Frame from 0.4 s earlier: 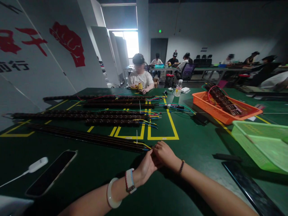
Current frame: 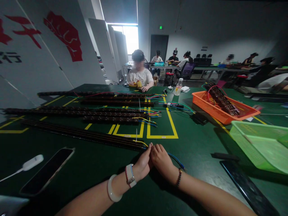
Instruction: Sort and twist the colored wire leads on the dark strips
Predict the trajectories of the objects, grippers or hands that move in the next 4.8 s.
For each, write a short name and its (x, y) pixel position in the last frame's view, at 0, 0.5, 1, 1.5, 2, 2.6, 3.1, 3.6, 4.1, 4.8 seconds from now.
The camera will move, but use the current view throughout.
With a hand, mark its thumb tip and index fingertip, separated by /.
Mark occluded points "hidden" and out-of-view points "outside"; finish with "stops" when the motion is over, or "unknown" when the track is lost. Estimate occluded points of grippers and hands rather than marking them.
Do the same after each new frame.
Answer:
left hand: (152, 146)/(155, 146) (154, 146)/(158, 148) (153, 147)/(158, 147) (154, 149)/(157, 149) (155, 145)/(162, 143) (153, 144)/(158, 145) (152, 145)/(153, 146) (153, 146)/(155, 147) stops
right hand: (153, 153)/(150, 147) (158, 147)/(163, 148) (159, 151)/(158, 153) (157, 151)/(160, 152) (155, 149)/(156, 159) (154, 149)/(155, 152) (156, 151)/(156, 148) (156, 155)/(154, 152) (161, 139)/(162, 141) (161, 161)/(162, 155)

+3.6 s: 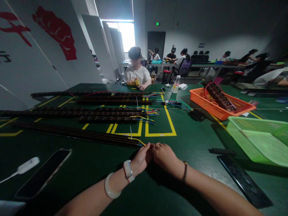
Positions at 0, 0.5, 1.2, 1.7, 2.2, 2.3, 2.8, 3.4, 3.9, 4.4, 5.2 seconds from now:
left hand: (151, 144)/(153, 145) (150, 142)/(152, 146) (151, 144)/(154, 146) (150, 141)/(156, 144) (150, 143)/(153, 148) (150, 142)/(153, 148) (150, 142)/(153, 147) (152, 143)/(158, 149) (157, 148)/(158, 157) (157, 148)/(159, 156) (153, 143)/(160, 150)
right hand: (155, 152)/(152, 150) (159, 137)/(160, 139) (159, 159)/(160, 153) (161, 149)/(164, 150) (159, 147)/(163, 149) (159, 147)/(163, 149) (162, 147)/(168, 152) (163, 153)/(157, 148) (166, 155)/(157, 149) (158, 139)/(156, 137) (153, 145)/(156, 146)

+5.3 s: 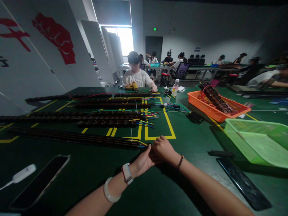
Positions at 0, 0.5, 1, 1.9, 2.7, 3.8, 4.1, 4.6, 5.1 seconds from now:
left hand: (152, 145)/(158, 150) (151, 147)/(153, 147) (154, 146)/(157, 148) (152, 143)/(155, 149) (151, 145)/(154, 150) (152, 144)/(156, 149) (152, 145)/(154, 151) stops
right hand: (153, 149)/(154, 150) (152, 156)/(148, 148) (158, 158)/(160, 156) (161, 148)/(161, 149) (160, 140)/(159, 140) (163, 152)/(160, 149) (163, 147)/(163, 148) (167, 146)/(169, 149) (160, 155)/(167, 165)

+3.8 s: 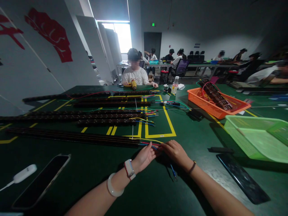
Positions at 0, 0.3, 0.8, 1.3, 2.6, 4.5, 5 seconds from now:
left hand: (152, 142)/(157, 146) (153, 143)/(155, 149) (153, 143)/(155, 149) (153, 143)/(155, 149) (159, 148)/(162, 162) (152, 144)/(156, 146) (153, 144)/(155, 146)
right hand: (163, 150)/(161, 146) (163, 145)/(164, 146) (167, 143)/(170, 147) (161, 153)/(168, 162) (163, 139)/(162, 138) (151, 153)/(151, 150) (157, 153)/(158, 151)

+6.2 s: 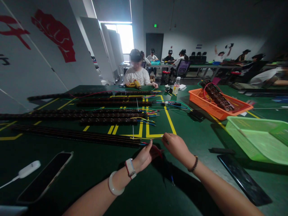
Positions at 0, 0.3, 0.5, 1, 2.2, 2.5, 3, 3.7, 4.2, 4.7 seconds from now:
left hand: (153, 141)/(157, 146) (153, 142)/(157, 147) (153, 142)/(156, 146) (153, 143)/(157, 146) (153, 141)/(155, 148) (151, 140)/(155, 148) (157, 145)/(160, 152) (158, 146)/(162, 156) (157, 146)/(161, 156) (155, 143)/(161, 151)
right hand: (164, 140)/(164, 141) (161, 136)/(163, 137) (161, 136)/(161, 137) (156, 150)/(163, 151) (160, 145)/(168, 148) (161, 161)/(162, 155) (166, 151)/(165, 152) (165, 139)/(167, 141) (155, 142)/(159, 149) (156, 145)/(157, 147)

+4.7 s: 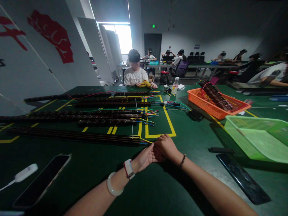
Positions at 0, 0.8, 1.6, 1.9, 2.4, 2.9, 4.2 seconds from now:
left hand: (154, 144)/(160, 152) (153, 144)/(155, 146) (153, 143)/(155, 146) (152, 141)/(156, 147) (153, 143)/(157, 146) (154, 143)/(158, 146) (153, 142)/(156, 149)
right hand: (155, 145)/(156, 147) (158, 151)/(156, 149) (161, 158)/(161, 155) (166, 141)/(168, 142) (162, 139)/(165, 139) (158, 156)/(160, 154) (157, 173)/(153, 155)

